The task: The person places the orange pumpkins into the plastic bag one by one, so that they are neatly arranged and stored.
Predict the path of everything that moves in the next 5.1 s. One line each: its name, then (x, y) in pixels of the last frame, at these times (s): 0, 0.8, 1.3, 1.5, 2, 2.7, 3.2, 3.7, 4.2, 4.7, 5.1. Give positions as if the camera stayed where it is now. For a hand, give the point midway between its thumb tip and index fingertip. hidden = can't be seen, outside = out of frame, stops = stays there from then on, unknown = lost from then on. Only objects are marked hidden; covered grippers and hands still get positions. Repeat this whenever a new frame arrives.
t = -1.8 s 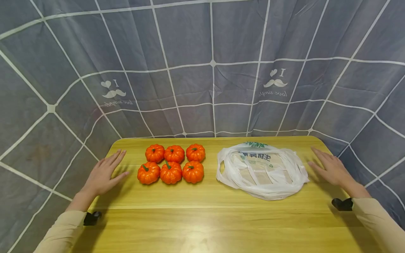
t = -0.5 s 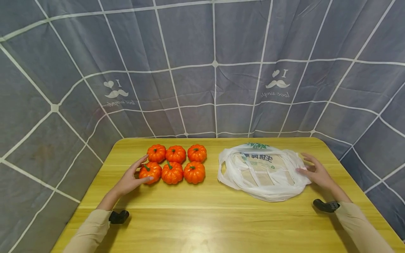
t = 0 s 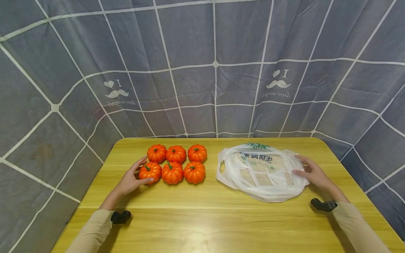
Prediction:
small orange pumpkin: (151, 173) (150, 173) (150, 173) (151, 173) (149, 175) (150, 167) (164, 164) (186, 162) (208, 160) (230, 156) (246, 155)
left hand: (147, 168) (148, 171) (148, 173) (147, 173) (145, 174) (146, 166) (160, 163) (182, 162) (204, 159) (226, 156) (243, 154)

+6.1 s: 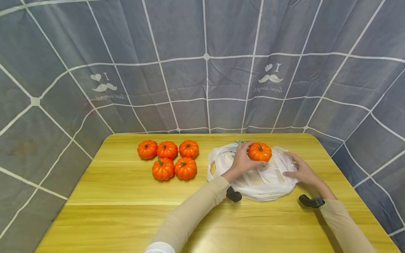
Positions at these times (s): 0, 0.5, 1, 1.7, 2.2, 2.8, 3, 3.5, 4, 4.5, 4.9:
small orange pumpkin: (259, 153) (266, 154) (269, 155) stops
left hand: (260, 153) (265, 153) (267, 155) (266, 156) (263, 153) (261, 154) (259, 156) (245, 151) (211, 143) (182, 141) (162, 140)

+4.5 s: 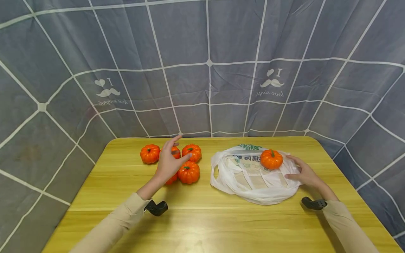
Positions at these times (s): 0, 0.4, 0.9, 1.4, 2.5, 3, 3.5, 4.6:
left hand: (185, 145) (166, 144) (144, 139) (141, 143) (146, 151) (146, 153) (145, 153) (148, 146)

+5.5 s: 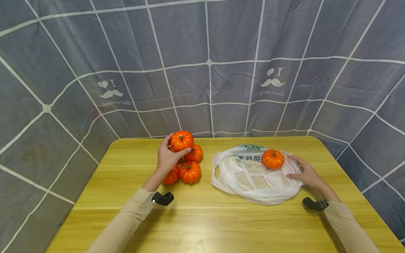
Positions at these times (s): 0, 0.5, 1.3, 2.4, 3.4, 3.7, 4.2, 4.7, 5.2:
small orange pumpkin: (182, 141) (197, 142) (224, 152) (251, 156) (253, 157) stops
left hand: (179, 141) (194, 142) (221, 151) (250, 156) stops

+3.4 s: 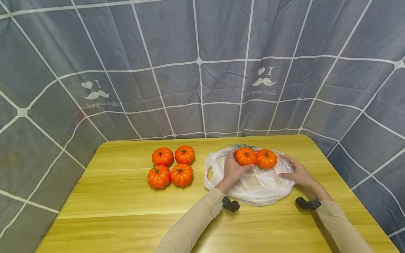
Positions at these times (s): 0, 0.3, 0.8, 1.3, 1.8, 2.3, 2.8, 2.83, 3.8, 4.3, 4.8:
left hand: (244, 157) (244, 158) (245, 158) (244, 159) (242, 157) (237, 154) (229, 153) (228, 153) (190, 158) (167, 159) (152, 163)

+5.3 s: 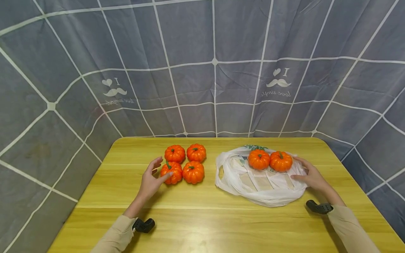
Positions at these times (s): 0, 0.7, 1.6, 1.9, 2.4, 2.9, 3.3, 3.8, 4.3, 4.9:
small orange pumpkin: (171, 173) (171, 172) (171, 172) (171, 173) (171, 172) (171, 173) (171, 173) (169, 171) (176, 166) (196, 161)
left hand: (164, 166) (168, 169) (168, 171) (168, 171) (168, 171) (168, 171) (168, 172) (165, 169) (172, 165) (192, 159)

